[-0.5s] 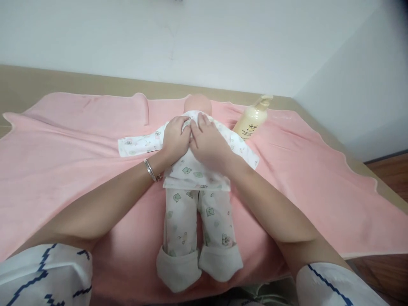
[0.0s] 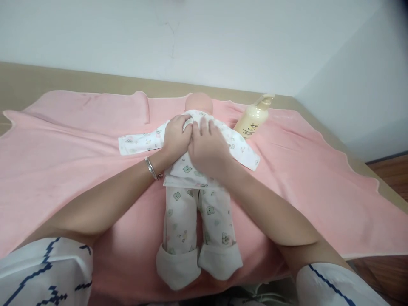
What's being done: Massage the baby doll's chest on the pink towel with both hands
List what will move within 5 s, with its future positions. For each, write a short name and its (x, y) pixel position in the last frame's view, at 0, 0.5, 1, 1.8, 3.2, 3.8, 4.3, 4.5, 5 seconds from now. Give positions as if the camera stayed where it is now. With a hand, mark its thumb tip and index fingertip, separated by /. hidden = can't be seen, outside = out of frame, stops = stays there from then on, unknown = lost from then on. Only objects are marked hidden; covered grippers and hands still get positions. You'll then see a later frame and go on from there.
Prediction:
left hand: (187, 126)/(192, 120) (187, 126)/(192, 120) (186, 125)/(193, 121) (197, 132)/(200, 127) (192, 129)/(199, 127) (191, 123)/(194, 119) (189, 127)/(197, 128) (189, 124)/(193, 126) (193, 126)/(194, 122)
right hand: (193, 139)/(198, 122) (199, 129)/(204, 115) (196, 127)/(196, 114) unknown

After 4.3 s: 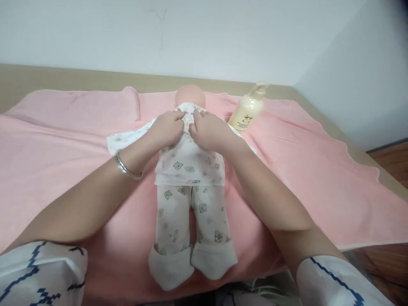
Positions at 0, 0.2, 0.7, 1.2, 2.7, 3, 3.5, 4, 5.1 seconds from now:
left hand: (179, 122)/(189, 123) (180, 119)/(185, 121) (184, 121)/(186, 117) (185, 121)/(182, 110) (182, 117)/(188, 118) (183, 118)/(187, 118) (185, 127)/(189, 131) (183, 128)/(184, 133) (184, 124)/(189, 124)
right hand: (193, 124)/(195, 118) (193, 128)/(192, 130) (198, 132)/(194, 135) (197, 117)/(196, 124) (197, 129)/(191, 133) (196, 117)/(194, 124) (194, 119)/(196, 116) (197, 121)/(196, 126) (195, 119)/(196, 118)

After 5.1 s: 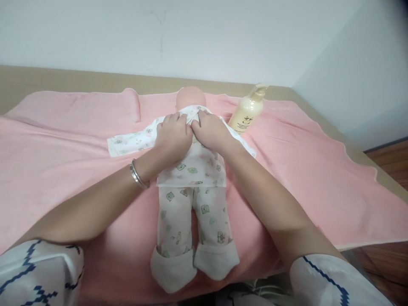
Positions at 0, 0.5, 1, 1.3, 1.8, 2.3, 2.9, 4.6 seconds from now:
left hand: (185, 126)/(190, 126) (183, 122)/(186, 128) (187, 131)/(192, 134) (183, 122)/(191, 122) (184, 122)/(188, 115) (186, 127)/(187, 119) (185, 123)/(186, 119) (182, 119)/(186, 115)
right hand: (196, 120)/(196, 120) (195, 130)/(191, 131) (197, 120)/(195, 120) (192, 127)/(192, 114) (195, 119)/(195, 115) (194, 121)/(199, 109) (193, 126)/(194, 112) (197, 118)/(189, 101)

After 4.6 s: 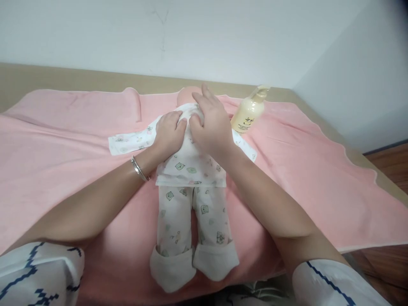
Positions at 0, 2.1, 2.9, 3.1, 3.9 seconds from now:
left hand: (182, 119)/(187, 115) (225, 52)/(259, 70) (213, 68)/(232, 88) (193, 77)/(217, 91) (180, 50)/(218, 67)
right hand: (197, 118)/(189, 101) (239, 75)/(234, 82) (242, 67)/(232, 90) (243, 71)/(232, 90) (250, 96)/(238, 84)

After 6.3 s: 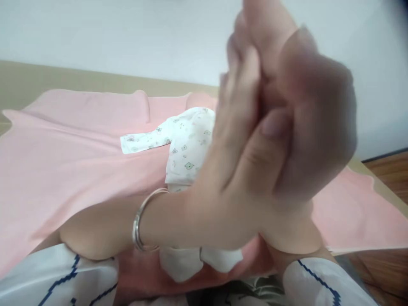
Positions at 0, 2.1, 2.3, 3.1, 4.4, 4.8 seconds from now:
baby doll in white patterned pajamas: (190, 157) (190, 157) (190, 157) (190, 157) (198, 161) (198, 161)

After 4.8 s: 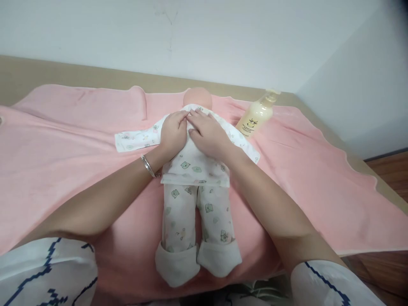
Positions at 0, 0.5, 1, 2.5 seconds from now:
left hand: (184, 121)/(195, 119) (183, 123)/(192, 115) (184, 124)/(193, 116) (193, 123)/(192, 119)
right hand: (194, 130)/(186, 116) (190, 138)/(188, 121) (191, 135)/(195, 119) (202, 129)/(205, 128)

